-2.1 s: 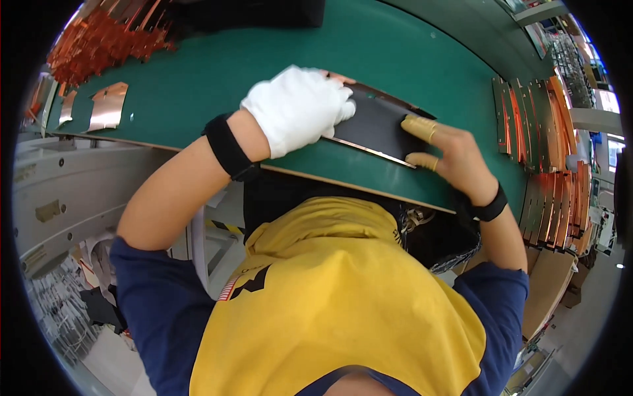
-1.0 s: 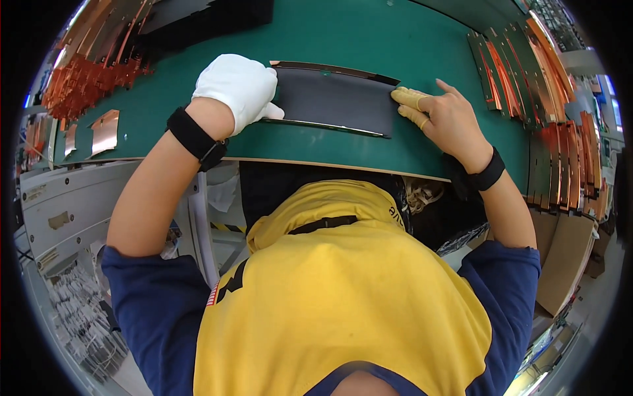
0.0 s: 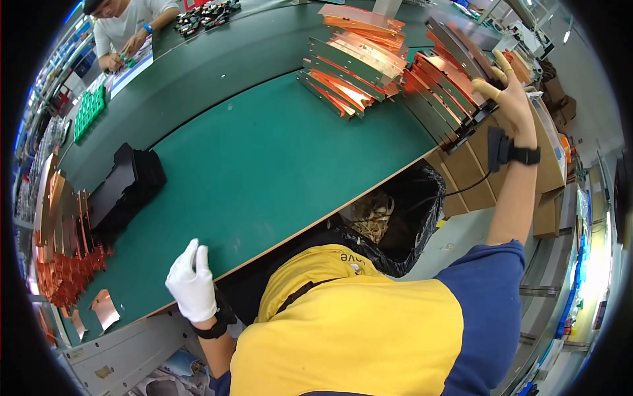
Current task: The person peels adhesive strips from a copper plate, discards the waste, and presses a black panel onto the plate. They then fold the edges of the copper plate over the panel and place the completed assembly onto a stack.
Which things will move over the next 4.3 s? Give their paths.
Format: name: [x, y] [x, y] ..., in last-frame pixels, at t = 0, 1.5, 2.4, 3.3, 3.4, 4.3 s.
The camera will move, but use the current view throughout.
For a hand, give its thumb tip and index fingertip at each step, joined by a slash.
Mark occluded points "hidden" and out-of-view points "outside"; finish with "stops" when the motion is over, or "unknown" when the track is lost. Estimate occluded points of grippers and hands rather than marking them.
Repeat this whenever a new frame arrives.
copper plate: hidden [237, 222] [256, 243] [249, 236] stops
left hand: [200, 250]/[194, 243] [227, 248]/[210, 243] [268, 267]/[269, 249] [267, 261]/[265, 247] [265, 258]/[263, 249] [271, 256]/[266, 248]
right hand: [475, 81]/[493, 54] [274, 183]/[272, 186] [290, 209]/[285, 200] [268, 199]/[272, 196] [276, 195]/[280, 192] [270, 199]/[272, 196]

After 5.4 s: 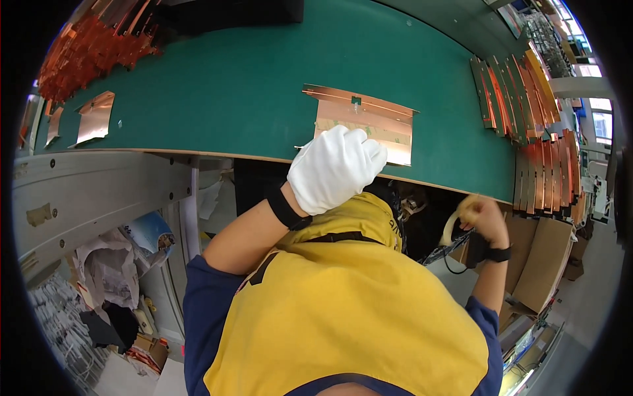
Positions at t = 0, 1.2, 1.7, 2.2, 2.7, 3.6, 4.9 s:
copper plate: [363, 127] [350, 123] [355, 115] [332, 109] [330, 108] [333, 108] [327, 149]
black panel: hidden hidden hidden outside outside outside [318, 119]
adhesive backing strip: [366, 132] [364, 124] [436, 222] hidden hidden hidden hidden
left hand: [356, 160]/[364, 156] [368, 175]/[380, 154] [345, 150]/[365, 135] [330, 150]/[341, 136] [328, 148]/[343, 129] [332, 153]/[343, 133] [319, 155]/[317, 132]
right hand: [460, 211]/[462, 211] [370, 122]/[364, 112] [462, 220]/[469, 222] outside outside outside [389, 113]/[376, 98]

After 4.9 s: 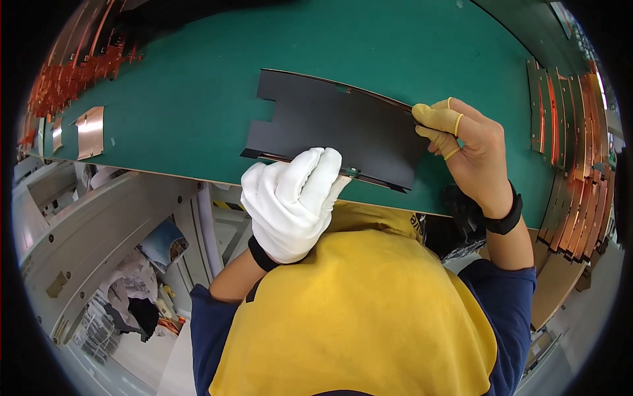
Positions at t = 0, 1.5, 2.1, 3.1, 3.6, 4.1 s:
copper plate: [344, 172] [375, 162] [355, 55] [355, 46] [352, 67] [356, 70]
black panel: [336, 127] [337, 123] [335, 119] [331, 118] [363, 120] [358, 116]
left hand: [336, 173]/[332, 155] [343, 169]/[337, 162] [345, 167]/[341, 160] [341, 165]/[328, 168] [312, 120]/[300, 103] [302, 128]/[273, 105]
right hand: [426, 129]/[412, 111] [413, 98]/[409, 90] [359, 80]/[361, 71] [281, 30]/[289, 12] [391, 164]/[400, 58] [394, 163]/[410, 66]

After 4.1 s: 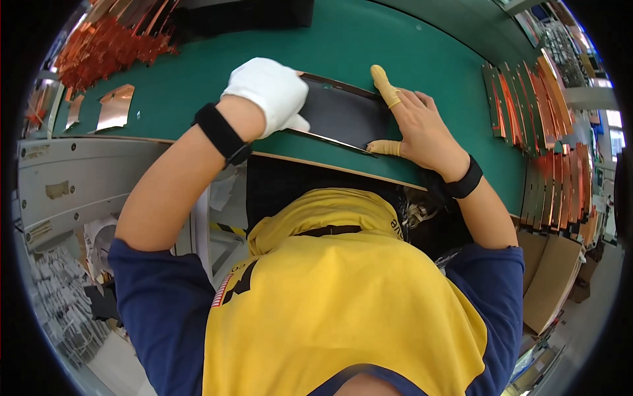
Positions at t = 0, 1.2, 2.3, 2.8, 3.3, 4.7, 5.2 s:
copper plate: [341, 87] [452, 104] [585, 188] hidden hidden hidden hidden
black panel: [341, 115] [477, 40] hidden hidden hidden hidden hidden
copper plate: hidden [584, 159] [546, 115] [585, 147] [406, 122] [335, 128] [333, 132]
adhesive backing strip: hidden hidden hidden hidden [415, 120] [350, 116] [350, 122]
left hand: [298, 122]/[276, 102] [479, 107]/[474, 97] [339, 118]/[348, 90] [329, 129]/[340, 97] [313, 141]/[303, 111] [354, 171]/[357, 161] [356, 169]/[358, 161]
right hand: [371, 151]/[377, 71] [527, 217]/[555, 162] [559, 162]/[569, 146] [607, 162]/[611, 149] [387, 78]/[380, 73] [323, 89]/[317, 86] [317, 94]/[309, 91]

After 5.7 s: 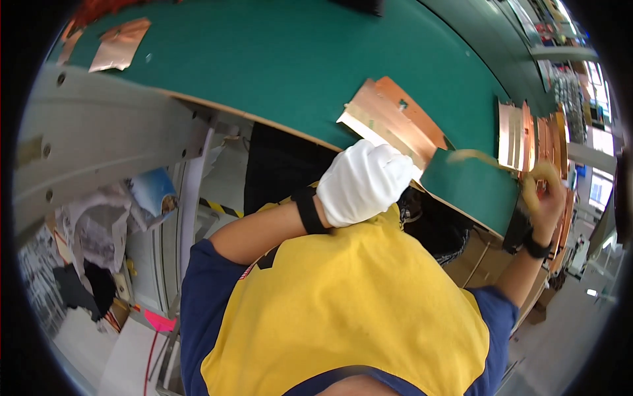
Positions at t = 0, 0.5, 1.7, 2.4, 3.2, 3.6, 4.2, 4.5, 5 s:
copper plate: [394, 125] [384, 121] [396, 126] [358, 84] [357, 92] [361, 130] [380, 151] [391, 121] [400, 132]
black panel: hidden hidden hidden outside outside [392, 99] [387, 119] [524, 124] [509, 131]
adhesive backing strip: [384, 131] [384, 131] [420, 139] hidden hidden hidden hidden hidden hidden
left hand: [392, 176]/[399, 168] [394, 172]/[398, 169] [388, 165]/[396, 161] [352, 119]/[366, 112] [354, 137]/[372, 119] [358, 173]/[379, 157] [368, 159]/[374, 136] [366, 150]/[384, 128] [407, 106]/[413, 108]
right hand: [527, 184]/[530, 182] [397, 121]/[399, 115] [467, 153]/[470, 147] outside outside [450, 130]/[453, 119] [445, 139]/[446, 131] [524, 157]/[528, 147] [515, 182]/[520, 173]

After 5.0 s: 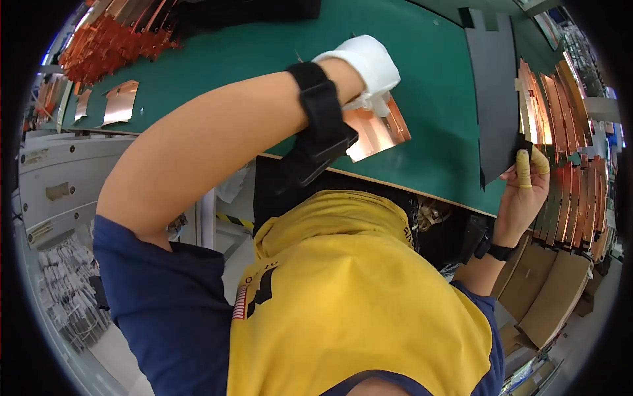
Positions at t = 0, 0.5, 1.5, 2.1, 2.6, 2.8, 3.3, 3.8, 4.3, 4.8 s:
copper plate: [368, 129] [368, 115] [351, 167] [352, 169] [352, 168] [352, 168] [350, 127] [284, 75] stops
black panel: [494, 94] [438, 90] [350, 130] [350, 132] [348, 129] [350, 132] [444, 84] [411, 114] [414, 111] [421, 113]
left hand: [368, 100]/[380, 100] [328, 137]/[337, 132] [345, 171]/[345, 140] [346, 177]/[345, 147] [348, 173]/[345, 148] [348, 174]/[343, 149] [331, 158]/[326, 136] [381, 145]/[390, 131] [388, 142]/[386, 139] [400, 140]/[395, 131]
right hand: [524, 158]/[528, 146] [489, 140]/[495, 127] [425, 145]/[424, 135] [427, 145]/[429, 139] [425, 138]/[419, 124] [428, 135]/[417, 123] [496, 118]/[496, 102] [445, 162]/[450, 142] [431, 163]/[434, 149] [430, 174]/[433, 151]

